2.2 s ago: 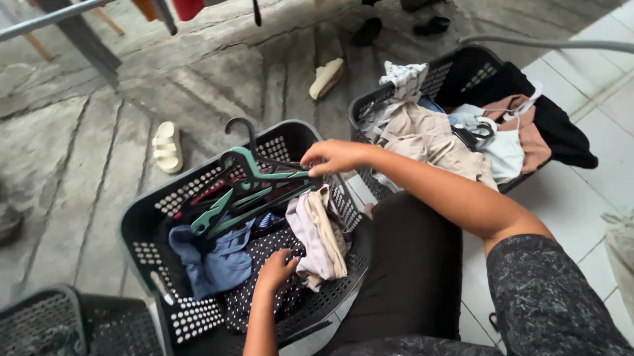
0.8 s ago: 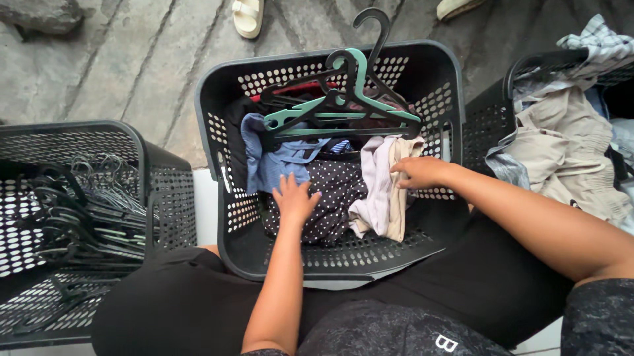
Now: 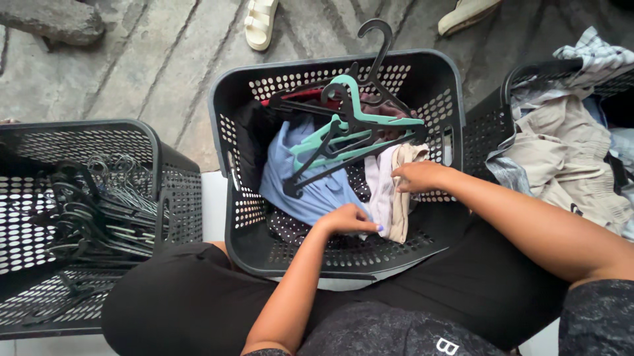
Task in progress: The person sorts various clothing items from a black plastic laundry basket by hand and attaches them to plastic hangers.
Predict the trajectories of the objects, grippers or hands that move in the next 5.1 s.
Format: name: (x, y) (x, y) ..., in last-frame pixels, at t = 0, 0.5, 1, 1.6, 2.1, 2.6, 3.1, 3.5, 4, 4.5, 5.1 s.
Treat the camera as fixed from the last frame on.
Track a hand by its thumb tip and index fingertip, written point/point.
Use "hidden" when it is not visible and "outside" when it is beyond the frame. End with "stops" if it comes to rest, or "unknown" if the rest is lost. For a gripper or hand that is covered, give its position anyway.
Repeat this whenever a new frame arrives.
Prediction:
blue garment: (309, 185) (324, 203) (334, 208) (329, 204) (331, 207) (330, 207) (332, 208) (334, 207) (335, 206) (334, 210) (338, 207)
black plastic hanger: (347, 143) (347, 143) (362, 173) (359, 182) (347, 138) (359, 112) (373, 34) (408, 53) (381, 100) (385, 102) (385, 118)
mint green plastic hanger: (352, 131) (352, 131) (363, 159) (359, 177) (347, 127) (361, 133) stops
left hand: (376, 228)/(367, 231) (383, 213)/(376, 203) (378, 225)/(370, 209) (384, 237)/(377, 218) (384, 233)/(377, 215) (374, 222)/(363, 205) (358, 215)/(345, 192) (358, 209)/(349, 199) (361, 219)/(350, 196) (360, 212)/(353, 199) (339, 170)/(330, 170)
right hand: (400, 192)/(393, 176) (393, 189)/(386, 172) (386, 165)/(382, 136) (387, 169)/(387, 144) (389, 138)/(398, 122) (403, 110)/(408, 104) (407, 84)/(411, 76) (439, 70)/(430, 79) (421, 107)/(408, 104) (418, 105)/(405, 118) (410, 111)/(401, 114)

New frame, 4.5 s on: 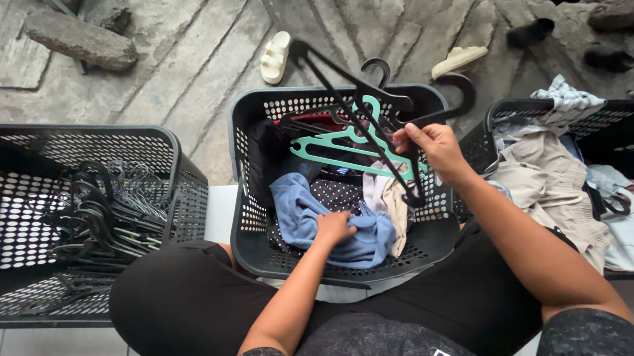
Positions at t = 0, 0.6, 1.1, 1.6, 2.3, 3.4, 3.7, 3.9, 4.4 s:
blue garment: (329, 223) (335, 215) (333, 217) (334, 217) (333, 218) (321, 211) stops
black plastic hanger: (381, 114) (381, 129) (363, 138) (359, 142) (359, 143) (361, 137) (358, 137) (356, 140) (354, 145)
left hand: (354, 230)/(348, 218) (337, 184)/(328, 184) (350, 203)/(339, 199) (337, 208)/(328, 205) (328, 210)/(327, 204) (316, 175)/(313, 170) (312, 175)/(307, 166) (317, 179)/(312, 168) (340, 199)/(333, 188)
right hand: (410, 126)/(399, 137) (403, 131)/(395, 134) (399, 137)/(391, 144) (394, 141)/(395, 157) (392, 143)/(385, 148) (395, 137)/(385, 141) (394, 139)/(385, 143) (393, 139)/(384, 145) (391, 142)/(388, 158)

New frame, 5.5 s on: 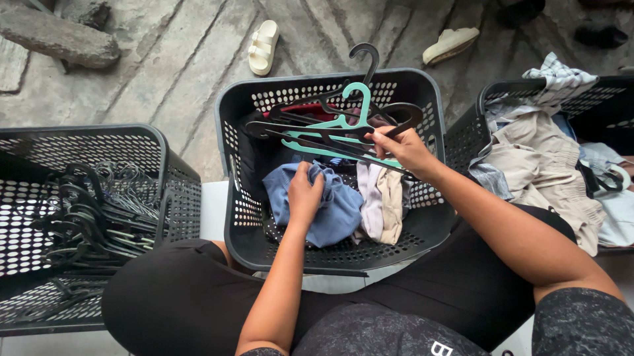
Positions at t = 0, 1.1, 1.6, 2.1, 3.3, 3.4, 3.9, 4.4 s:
blue garment: (317, 205) (317, 198) (317, 187) (324, 176) (315, 169) (315, 169) (322, 179) (329, 178)
black plastic hanger: (342, 138) (412, 79) (372, 104) (364, 162) (352, 137) (352, 143) (350, 151) (347, 147)
left hand: (322, 174)/(313, 171) (335, 149)/(337, 149) (328, 146)/(333, 140) (324, 146)/(331, 139) (235, 134)/(228, 129) (236, 134)/(229, 130) (313, 149)/(309, 143) (332, 153)/(324, 150)
right hand: (376, 135)/(377, 152) (438, 89)/(424, 98) (410, 109)/(402, 122) (389, 119)/(385, 143) (379, 145)/(383, 140) (376, 149)/(381, 144) (368, 157)/(371, 155) (373, 153)/(372, 148)

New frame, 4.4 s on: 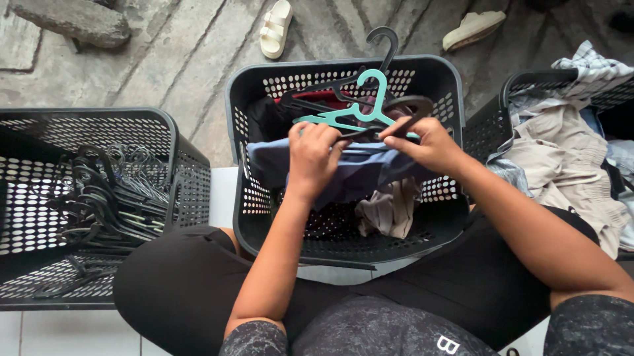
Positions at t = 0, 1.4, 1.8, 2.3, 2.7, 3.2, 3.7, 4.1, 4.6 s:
blue garment: (342, 168) (331, 165) (331, 169) (322, 151) (323, 151) (348, 149) (345, 150) (344, 159) (353, 172)
black plastic hanger: (362, 136) (317, 122) (320, 125) (300, 110) (295, 108) (303, 118) (308, 118) (302, 134) (340, 151)
left hand: (346, 142)/(338, 139) (304, 129)/(298, 130) (306, 133)/(298, 132) (261, 118)/(255, 117) (257, 118)/(251, 117) (287, 126)/(288, 127) (280, 128)/(282, 135) (271, 137)/(268, 149) (331, 160)/(325, 159)
right hand: (389, 144)/(387, 138) (410, 142)/(403, 138) (397, 146)/(393, 141) (418, 122)/(417, 120) (422, 114)/(424, 118) (445, 87)/(431, 99) (443, 91)/(428, 98) (422, 125)/(419, 126) (396, 135)/(401, 132)

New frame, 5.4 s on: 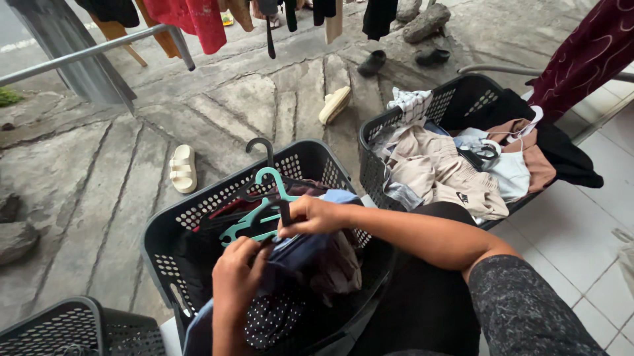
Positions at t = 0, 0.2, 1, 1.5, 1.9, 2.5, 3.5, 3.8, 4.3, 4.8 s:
blue garment: (287, 252) (285, 246) (269, 242) (280, 233) (281, 235) (264, 249) (263, 260) (258, 259) (276, 258) (266, 259)
black plastic hanger: (277, 232) (275, 213) (284, 199) (288, 196) (287, 181) (374, 100) (338, 106) (334, 123) (362, 132) (341, 145)
left hand: (267, 247)/(259, 250) (247, 248)/(242, 245) (194, 249)/(194, 245) (208, 246)/(205, 244) (223, 246)/(220, 240) (200, 252)/(201, 244) (222, 249)/(223, 243) (220, 241)/(219, 235) (277, 230)/(275, 225) (282, 229)/(281, 226)
right hand: (285, 236)/(281, 233) (287, 206)/(291, 206) (297, 178)/(303, 186) (304, 170)/(312, 180) (320, 148)/(317, 160) (382, 96)/(380, 117) (365, 104)/(362, 122) (357, 109)/(357, 132) (343, 110)/(350, 141) (323, 143)/(333, 168)

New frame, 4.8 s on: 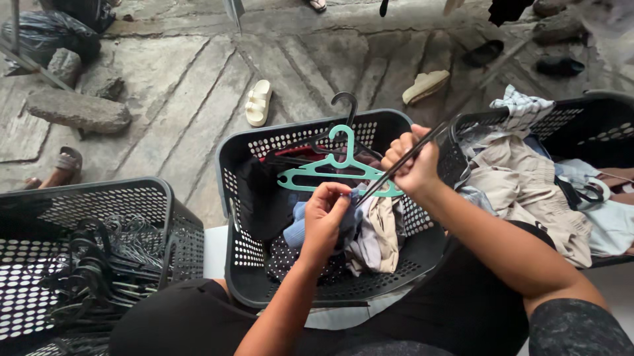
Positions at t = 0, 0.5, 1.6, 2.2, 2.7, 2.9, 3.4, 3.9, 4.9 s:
blue garment: (322, 218) (316, 214) (333, 213) (337, 214) (330, 198) (328, 195) (321, 194) (342, 201) (342, 196)
black plastic hanger: (436, 133) (413, 132) (449, 127) (433, 142) (379, 155) (373, 152) (371, 152) (367, 168) (364, 167)
left hand: (347, 196)/(347, 192) (307, 185)/(306, 182) (330, 182)/(328, 177) (341, 194)/(338, 190) (275, 181)/(272, 175) (270, 176)/(266, 168) (247, 168)/(241, 165) (289, 173)/(285, 167) (309, 184)/(319, 162)
right hand: (417, 125)/(417, 154) (435, 113)/(432, 142) (444, 105)/(445, 135) (413, 126)/(413, 156) (397, 125)/(395, 152) (397, 126)/(400, 147) (385, 139)/(396, 149) (378, 152)/(384, 159) (377, 147)/(380, 162)

